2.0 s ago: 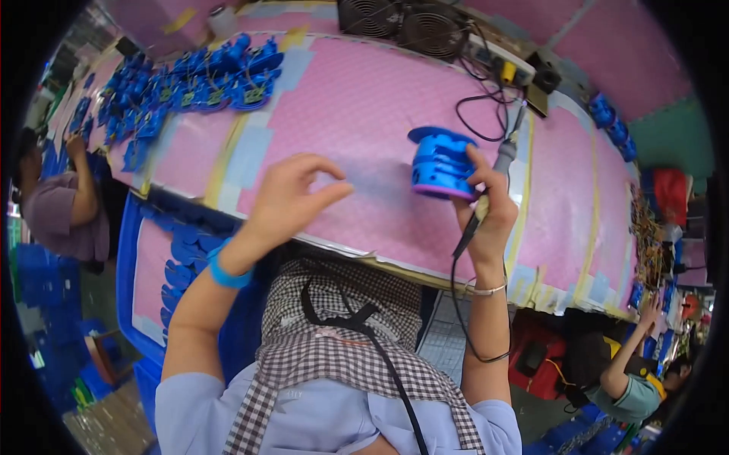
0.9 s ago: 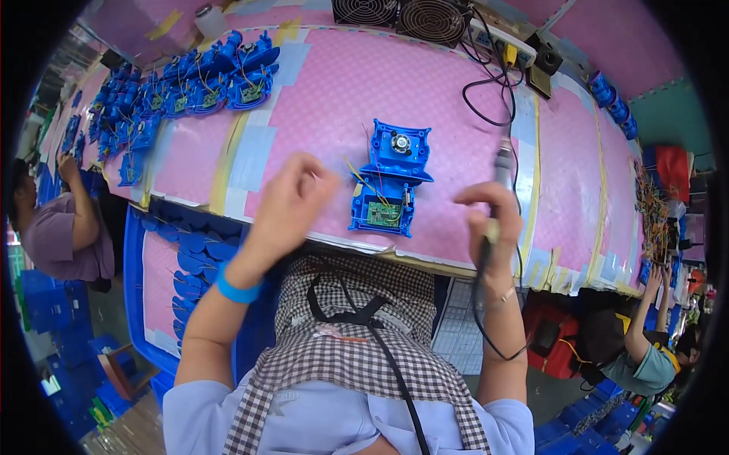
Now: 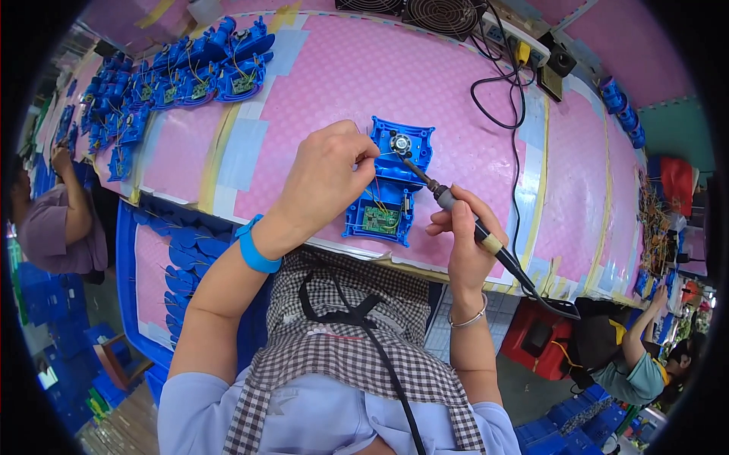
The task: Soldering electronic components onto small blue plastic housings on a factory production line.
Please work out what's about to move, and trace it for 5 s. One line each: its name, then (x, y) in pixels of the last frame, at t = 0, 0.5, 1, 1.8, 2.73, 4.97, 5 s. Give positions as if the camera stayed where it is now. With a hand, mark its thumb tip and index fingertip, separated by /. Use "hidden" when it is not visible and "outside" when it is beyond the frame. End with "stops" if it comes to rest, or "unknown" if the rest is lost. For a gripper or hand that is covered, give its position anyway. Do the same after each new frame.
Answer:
soldering iron: (453, 206) (454, 203) (445, 210) (469, 205) (469, 203) (488, 205) (489, 204)
left hand: (368, 160)/(372, 153) (367, 159)/(371, 153) (375, 157)/(378, 153) (397, 156)/(402, 149) (396, 163)/(393, 155) (397, 168)/(396, 160) (397, 169)/(396, 161)
right hand: (458, 202)/(452, 185) (457, 201)/(454, 183) (440, 212)/(448, 192) (467, 201)/(469, 187) (467, 199)/(469, 186) (479, 208)/(487, 191) (479, 209)/(488, 191)

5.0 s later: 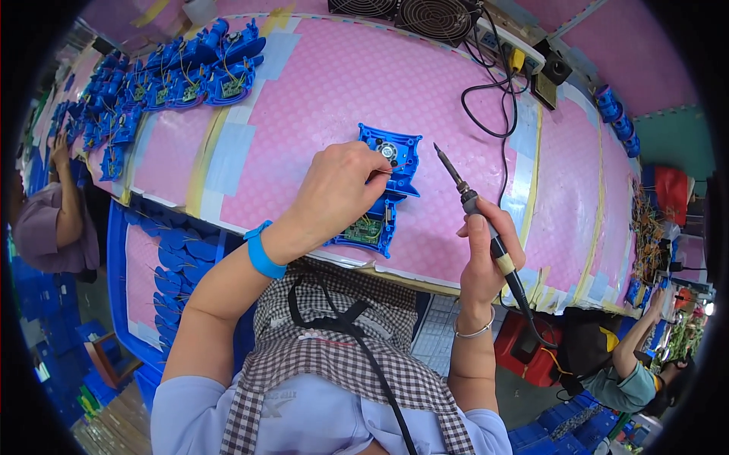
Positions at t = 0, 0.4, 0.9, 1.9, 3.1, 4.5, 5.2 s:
soldering iron: (476, 214) (484, 225) (463, 215) (442, 211) (468, 218) hidden (481, 200)
blue two-part plastic housing: (388, 191) (388, 191) (388, 191) (388, 191) (388, 191) (300, 159) (137, 147)
blue two-part plastic housing: hidden hidden hidden hidden hidden (618, 117) (429, 172)
left hand: (383, 176)/(382, 169) (380, 175)/(380, 168) (331, 172)/(323, 177) (367, 164)/(366, 156) (367, 169)/(368, 163) (314, 199)/(313, 173) (198, 161)/(199, 179)
right hand: (466, 219)/(475, 201) (468, 233)/(485, 217) (452, 226)/(464, 209) (440, 215)/(443, 199) (461, 223)/(467, 206) (599, 99)/(610, 107) (437, 206)/(471, 186)

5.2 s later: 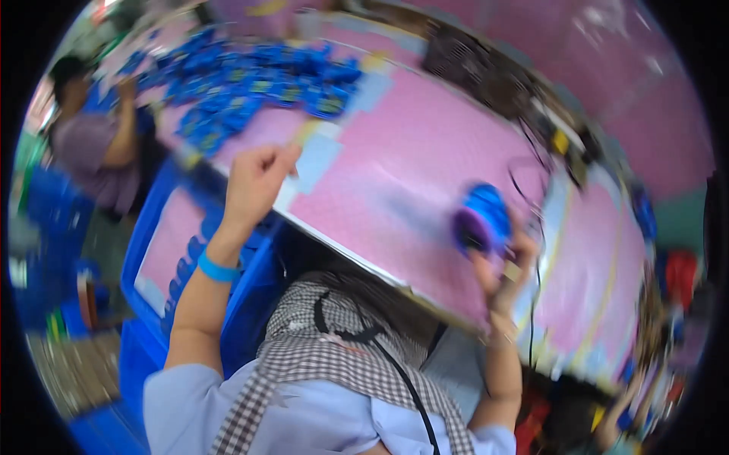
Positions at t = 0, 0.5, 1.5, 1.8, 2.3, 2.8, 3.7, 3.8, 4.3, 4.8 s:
soldering iron: (513, 256) (513, 246) (522, 289) (482, 280) (479, 271) (481, 272) (493, 277) stops
blue two-part plastic housing: (482, 221) (447, 235) (462, 238) stops
left hand: (298, 154)/(290, 169) (405, 250)/(385, 238) (410, 200)/(414, 200) (435, 207)/(443, 197) (443, 210)/(445, 204) (446, 212)/(446, 207) (453, 220)/(460, 217) (454, 220)/(460, 217) (436, 208)/(430, 200) (449, 229)/(449, 222)
right hand: (477, 254)/(508, 243) (476, 231)/(497, 234) (519, 293)/(517, 277) (484, 282)/(485, 268) (479, 272)/(481, 259) (479, 272)/(482, 258) (487, 275)/(492, 265) stops

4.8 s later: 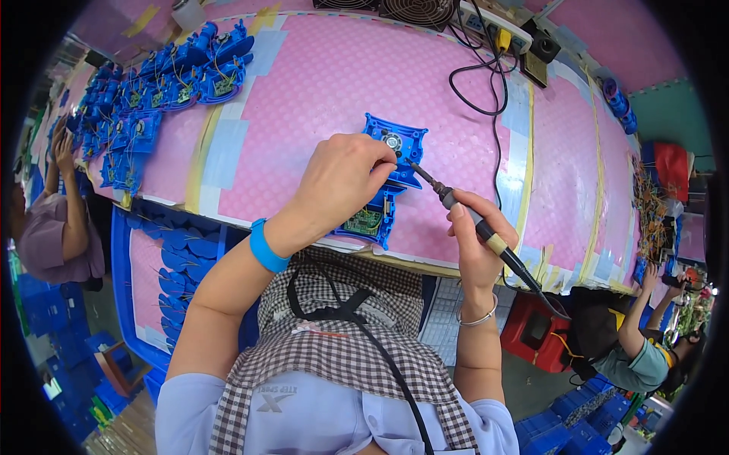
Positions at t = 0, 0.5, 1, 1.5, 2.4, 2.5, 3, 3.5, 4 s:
soldering iron: (458, 208) (468, 211) (459, 213) (475, 215) (481, 214) (484, 217) (462, 212) (447, 203) (464, 204)
left hand: (389, 167)/(386, 159) (390, 168)/(387, 162) (390, 167)/(386, 162) (390, 166)/(387, 166) (380, 152)/(377, 148) (367, 147)/(364, 143) (368, 163)/(365, 152) (372, 160)/(374, 151) (372, 159)/(372, 150)
right hand: (455, 207)/(457, 193) (463, 210)/(465, 194) (456, 212)/(457, 196) (470, 214)/(474, 199) (482, 220)/(484, 202) (483, 223)/(487, 203) (460, 215)/(459, 200) (443, 203)/(444, 189) (456, 207)/(460, 191)

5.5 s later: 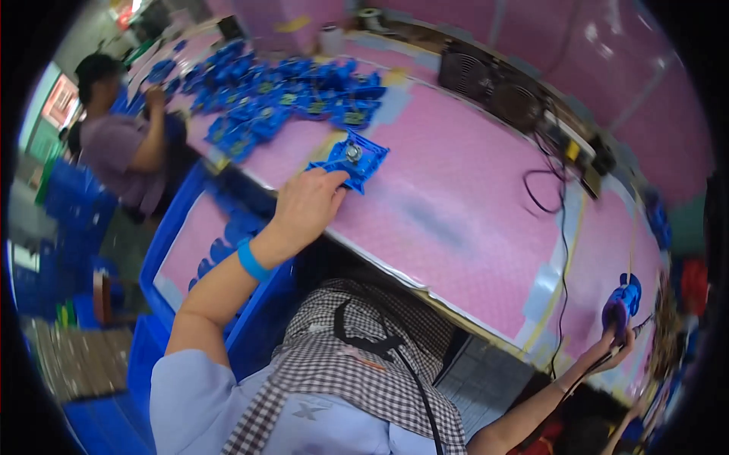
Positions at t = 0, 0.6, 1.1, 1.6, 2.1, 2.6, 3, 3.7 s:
soldering iron: (624, 339) (505, 270) (497, 217) (469, 222) (531, 282) (498, 274) (494, 274) (510, 277)
blue two-part plastic housing: (345, 167) hidden hidden hidden (274, 147) stops
blue two-part plastic housing: (621, 307) (503, 245) (462, 215) (440, 213) (480, 233) stops
left hand: (345, 193)/(346, 182) (402, 222)/(393, 218) (401, 223)/(374, 222) (391, 219)/(366, 227) (423, 194)/(431, 195) (462, 208)/(468, 201) (465, 210)/(469, 204) (474, 221)/(477, 222)
right hand: (620, 325)/(628, 329) (496, 259)/(507, 238) (482, 226)/(490, 225) (463, 226)/(463, 223) (525, 285)/(530, 271) (496, 274)/(498, 262) (490, 275)/(495, 262) (504, 276)/(508, 266)

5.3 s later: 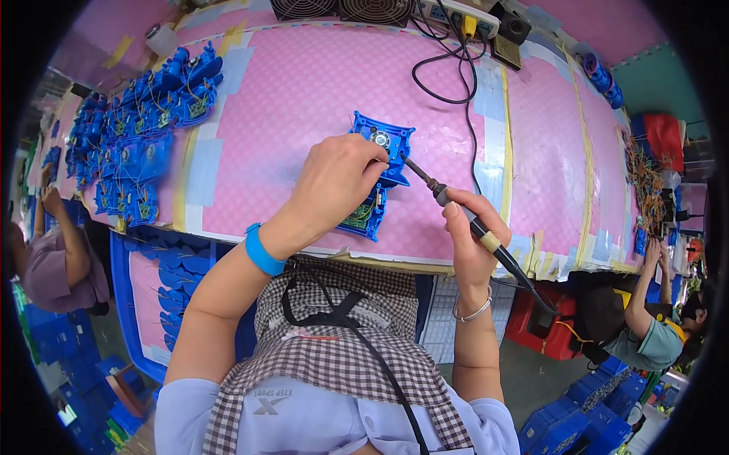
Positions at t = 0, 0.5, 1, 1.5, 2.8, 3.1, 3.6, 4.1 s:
soldering iron: (454, 206) (453, 206) (463, 208) (477, 212) (444, 201) (473, 207) (518, 214) (573, 175)
blue two-part plastic housing: (382, 182) (382, 182) (382, 182) (382, 182) (382, 182) (382, 182) (382, 182) (298, 144)
left hand: (380, 166)/(379, 159) (381, 166)/(379, 158) (379, 163)/(378, 159) (358, 146)/(353, 137) (364, 156)/(362, 149) (363, 156)/(362, 148) (364, 153)/(361, 148) (308, 162)/(308, 163)
right hand: (449, 205)/(450, 191) (448, 205)/(449, 192) (458, 210)/(462, 192) (471, 215)/(477, 196) (439, 202)/(439, 187) (472, 209)/(473, 191) (516, 219)/(523, 196) (572, 181)/(567, 154)

